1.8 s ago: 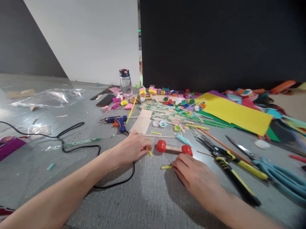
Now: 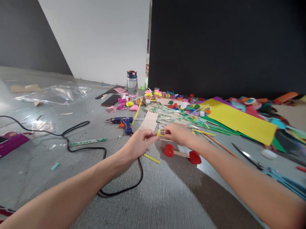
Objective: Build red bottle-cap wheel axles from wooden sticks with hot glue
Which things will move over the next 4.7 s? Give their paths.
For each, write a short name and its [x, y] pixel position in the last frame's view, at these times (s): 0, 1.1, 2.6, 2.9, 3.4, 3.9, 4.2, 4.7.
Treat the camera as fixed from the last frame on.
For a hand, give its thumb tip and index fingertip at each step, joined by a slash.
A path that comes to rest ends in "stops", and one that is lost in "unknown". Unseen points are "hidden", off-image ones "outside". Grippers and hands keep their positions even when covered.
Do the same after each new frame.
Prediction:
short yellow straw piece: [159, 133] [161, 138] [159, 146] stops
short yellow straw piece: hidden [164, 139] [173, 137] stops
left hand: [159, 138]/[157, 144] [168, 142]/[164, 148] [158, 149]/[159, 152] [157, 141]/[159, 144] [157, 152]/[155, 157] [156, 147]/[157, 147] [154, 146]/[154, 149] [157, 143]/[156, 147]
right hand: [160, 134]/[163, 133] [164, 148]/[167, 155] [192, 135]/[192, 138] [217, 148]/[214, 148] [231, 148]/[226, 148] [232, 146]/[229, 148] [228, 148]/[224, 148] [227, 149]/[222, 150]

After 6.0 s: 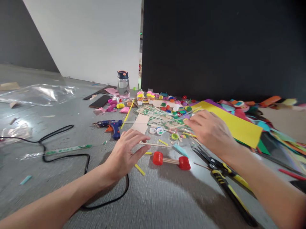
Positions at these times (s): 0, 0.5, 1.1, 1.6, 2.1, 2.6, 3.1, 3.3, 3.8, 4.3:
short yellow straw piece: [148, 153] [148, 153] [148, 139] [153, 142] [155, 152] [150, 141] [145, 132] [138, 124] [145, 130] [158, 151]
longer yellow straw piece: [140, 170] [140, 170] [140, 170] [140, 170] [140, 170] [140, 170] [140, 170] [140, 170] [148, 165] [157, 160]
long wooden stick: [184, 116] [156, 112] [146, 109] [158, 121] [160, 124] [166, 115] [147, 102] [133, 88] [145, 98] [167, 125]
left hand: [148, 146]/[150, 141] [143, 136]/[148, 141] [142, 136]/[143, 146] [153, 148]/[154, 162] [157, 155]/[158, 167] [157, 154]/[158, 161] [147, 136]/[150, 139] [140, 130]/[143, 132] [145, 136]/[148, 140] [161, 161]/[164, 169]
right hand: [190, 125]/[186, 124] [161, 131]/[163, 133] [146, 143]/[149, 147] [150, 144]/[157, 148] [150, 144]/[154, 149] [145, 146]/[154, 152] [168, 136]/[171, 142] [145, 160]/[150, 163] [154, 134]/[158, 134] [151, 149]/[157, 157]

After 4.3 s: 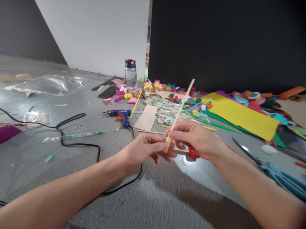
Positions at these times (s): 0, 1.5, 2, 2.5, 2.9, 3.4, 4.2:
short yellow straw piece: [168, 139] [170, 127] stops
longer yellow straw piece: [168, 146] [168, 146] [172, 145] [173, 150] [176, 159] [176, 165] [178, 168]
long wooden stick: [181, 109] [184, 111] [186, 109] [190, 113] [197, 119] [198, 129] [204, 135]
black and yellow snips: [232, 158] [232, 158] [236, 164] [244, 164] [214, 171] [211, 175] [215, 182]
left hand: [174, 145]/[176, 153] [176, 146]/[174, 154] [178, 147]/[177, 152] [180, 151]/[180, 159] [183, 160]/[183, 169] [182, 166]/[184, 175] [182, 170]/[187, 181]
right hand: [165, 133]/[169, 142] [208, 117]/[206, 126] [235, 170]/[239, 162] [243, 176]/[238, 152] [221, 186]/[203, 155] [218, 186]/[196, 161] [217, 197]/[197, 162]

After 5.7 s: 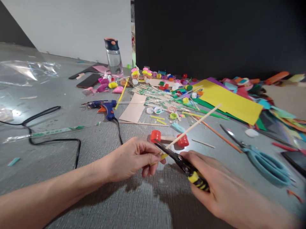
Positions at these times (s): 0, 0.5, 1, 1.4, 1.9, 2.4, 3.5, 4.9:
longer yellow straw piece: [163, 157] [163, 155] [163, 149] [165, 150] [165, 153] hidden hidden hidden
long wooden stick: [191, 129] [193, 126] [190, 121] [212, 130] [203, 151] [202, 161] [199, 164] [215, 166]
black and yellow snips: [192, 173] [192, 172] [205, 170] [225, 150] [227, 153] stops
left hand: [163, 160]/[159, 173] [161, 156]/[159, 170] [163, 151]/[163, 164] [161, 151]/[160, 164] [162, 157]/[161, 160] [163, 159]/[163, 163] [167, 166]/[166, 167] [165, 162]/[162, 172]
right hand: [196, 180]/[180, 160] [193, 176]/[179, 158] [204, 174]/[193, 150] [220, 153]/[222, 143] [177, 156]/[172, 153] [182, 159]/[177, 165] [175, 163]/[176, 173] [178, 160]/[178, 168]

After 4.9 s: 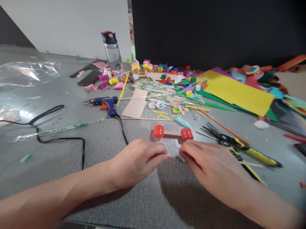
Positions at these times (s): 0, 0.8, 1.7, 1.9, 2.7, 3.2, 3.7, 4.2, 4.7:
long wooden stick: [221, 159] hidden [185, 164] stops
small wooden stick piece: hidden [166, 148] [165, 146] [166, 149] [167, 148] [169, 153] [170, 154] [171, 155] [172, 155]
short wooden stick: [207, 136] [207, 136] [206, 127] [196, 147] [176, 153] [176, 156] [174, 154] [176, 159] [177, 155]
left hand: [168, 157]/[166, 166] [169, 148]/[166, 154] [168, 146]/[168, 151] [169, 146]/[169, 150] [174, 148]/[173, 152] [170, 149]/[166, 161] [170, 143]/[164, 159] [168, 154]/[157, 170] [169, 155]/[161, 170]
right hand: [182, 154]/[182, 162] [176, 154]/[176, 160] [203, 121]/[204, 128] [188, 139]/[190, 146] [173, 155]/[176, 169] [174, 155]/[182, 170] [176, 154]/[184, 168] [176, 157]/[184, 171] [178, 153]/[184, 164]

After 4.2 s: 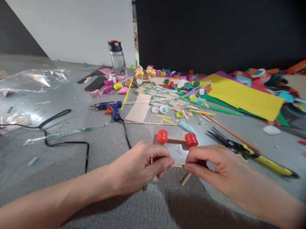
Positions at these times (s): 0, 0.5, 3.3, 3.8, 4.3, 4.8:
black and yellow snips: [242, 151] [242, 151] hidden hidden [226, 185] [224, 188]
small wooden stick piece: [176, 161] [177, 162] [180, 150] [181, 151] [182, 153] [182, 155]
short wooden stick: [181, 165] [182, 161] [188, 144] [189, 146] [188, 148] [186, 150]
left hand: [173, 160]/[161, 177] [174, 161]/[166, 177] [177, 153]/[178, 166] [179, 152]/[179, 171] [178, 154]/[178, 174] [179, 157]/[179, 176]
right hand: [181, 164]/[190, 179] [184, 159]/[190, 171] unknown

